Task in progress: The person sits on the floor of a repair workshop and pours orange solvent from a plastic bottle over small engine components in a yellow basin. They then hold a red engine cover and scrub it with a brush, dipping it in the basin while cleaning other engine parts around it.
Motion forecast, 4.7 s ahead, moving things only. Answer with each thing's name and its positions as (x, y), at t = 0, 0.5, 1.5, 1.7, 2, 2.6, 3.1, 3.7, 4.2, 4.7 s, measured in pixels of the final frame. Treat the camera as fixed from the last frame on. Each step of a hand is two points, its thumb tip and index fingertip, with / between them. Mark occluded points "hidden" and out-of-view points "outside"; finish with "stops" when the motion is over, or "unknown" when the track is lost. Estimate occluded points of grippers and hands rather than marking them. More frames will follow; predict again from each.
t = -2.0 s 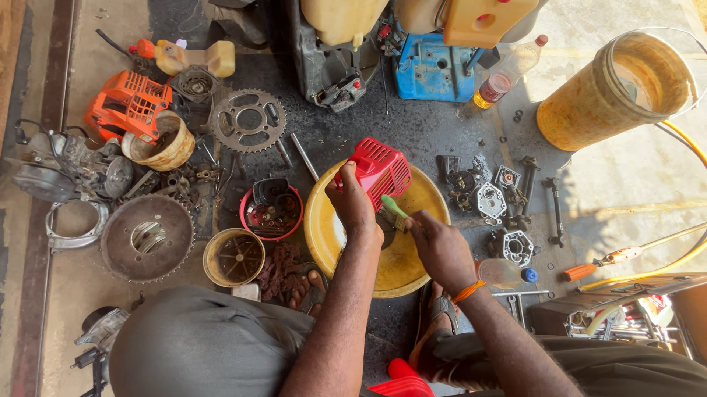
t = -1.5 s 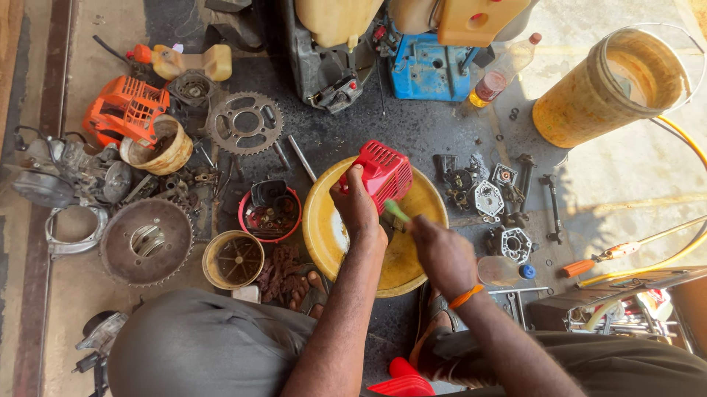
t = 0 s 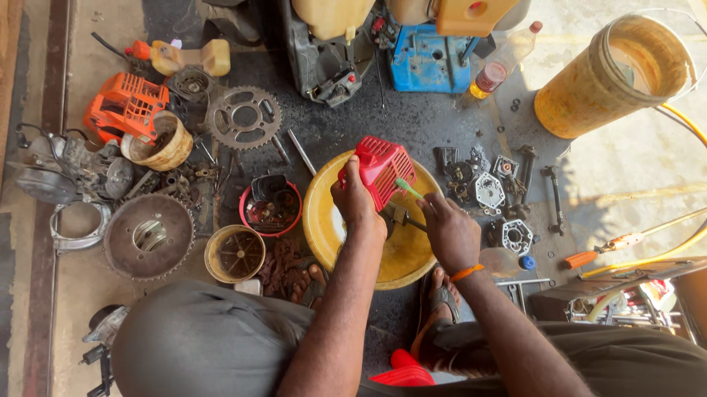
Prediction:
red slotted engine cover: (381, 170) (371, 167) (385, 161) (386, 162) (386, 158) (377, 162) (394, 178) (394, 178) (388, 181) (384, 181)
green toothbrush: (413, 192) (404, 201) (411, 199) (395, 210) (410, 206) (424, 183) (416, 186) (412, 184) (413, 186) (429, 196)
left hand: (348, 154)/(354, 159) (347, 148)/(340, 163) (380, 148)/(364, 161) (377, 147)/(362, 159) (368, 142)/(357, 153) (343, 144)/(351, 149) (351, 154)/(369, 159) (345, 165)/(367, 158) (349, 160)/(363, 171) (363, 160)/(362, 164)
right hand: (415, 210)/(421, 210) (418, 211)/(424, 207) (417, 210)/(430, 209) (406, 217)/(407, 231) (415, 214)/(421, 219) (427, 199)/(422, 213) (421, 203)/(425, 207) (405, 205)/(413, 200) (412, 204)/(420, 206) (409, 211)/(430, 201)

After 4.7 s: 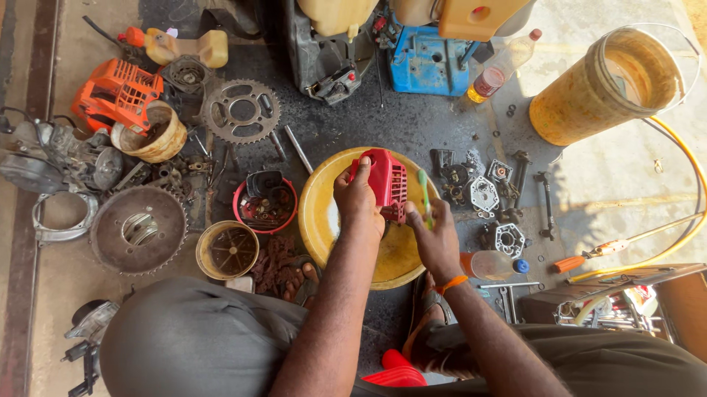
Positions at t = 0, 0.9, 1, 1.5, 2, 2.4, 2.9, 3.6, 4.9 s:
red slotted engine cover: (382, 182) (362, 179) (349, 170) (348, 161) (367, 166) (362, 165) (369, 165) stops
green toothbrush: (426, 198) (395, 192) (399, 205) (381, 212) (394, 188) (387, 205) (390, 202) (397, 191) (400, 185)
left hand: (362, 160)/(360, 164) (342, 158)/(360, 162) (332, 152)/(348, 155) (336, 148)/(345, 147) (364, 157)/(375, 161) (363, 156)/(373, 155) (367, 158)/(376, 154) (367, 159)/(380, 157) (371, 160)/(384, 159)
right hand: (406, 212)/(426, 203) (392, 209)/(401, 201) (394, 214)/(402, 214) (384, 222)/(378, 226) (395, 204)/(395, 213) (391, 210)/(396, 219) (393, 213)/(397, 221) stops

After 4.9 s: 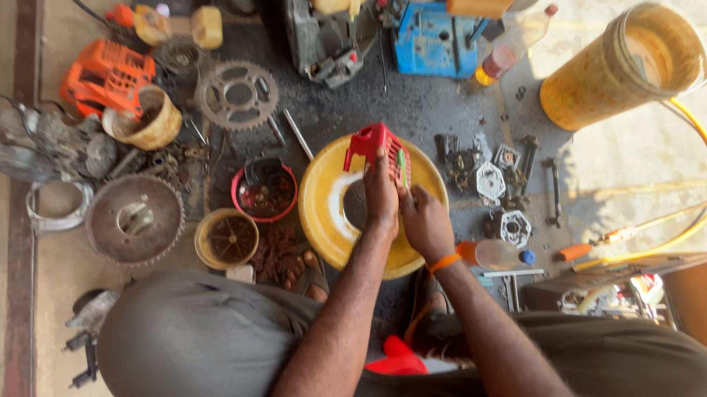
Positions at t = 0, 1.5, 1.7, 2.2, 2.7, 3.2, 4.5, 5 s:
red slotted engine cover: (377, 154) (388, 161) (390, 158) (385, 143) (388, 147) (392, 146) (383, 177) (385, 191)
green toothbrush: (403, 174) (420, 183) (412, 182) (422, 189) (421, 181) (422, 180) (425, 181) (412, 188)
left hand: (373, 149)/(386, 146) (376, 135)/(396, 148) (384, 137)/(400, 160) (382, 135)/(387, 146) (392, 139)/(398, 158) (394, 141)/(400, 170) (370, 139)/(386, 160) (376, 150)/(393, 172)
right hand: (400, 200)/(405, 208) (414, 200)/(419, 207) (416, 201)/(425, 204) (429, 195)/(421, 216) (426, 196)/(435, 201) (425, 196)/(434, 207) (433, 194)/(422, 207) (421, 200)/(426, 206)

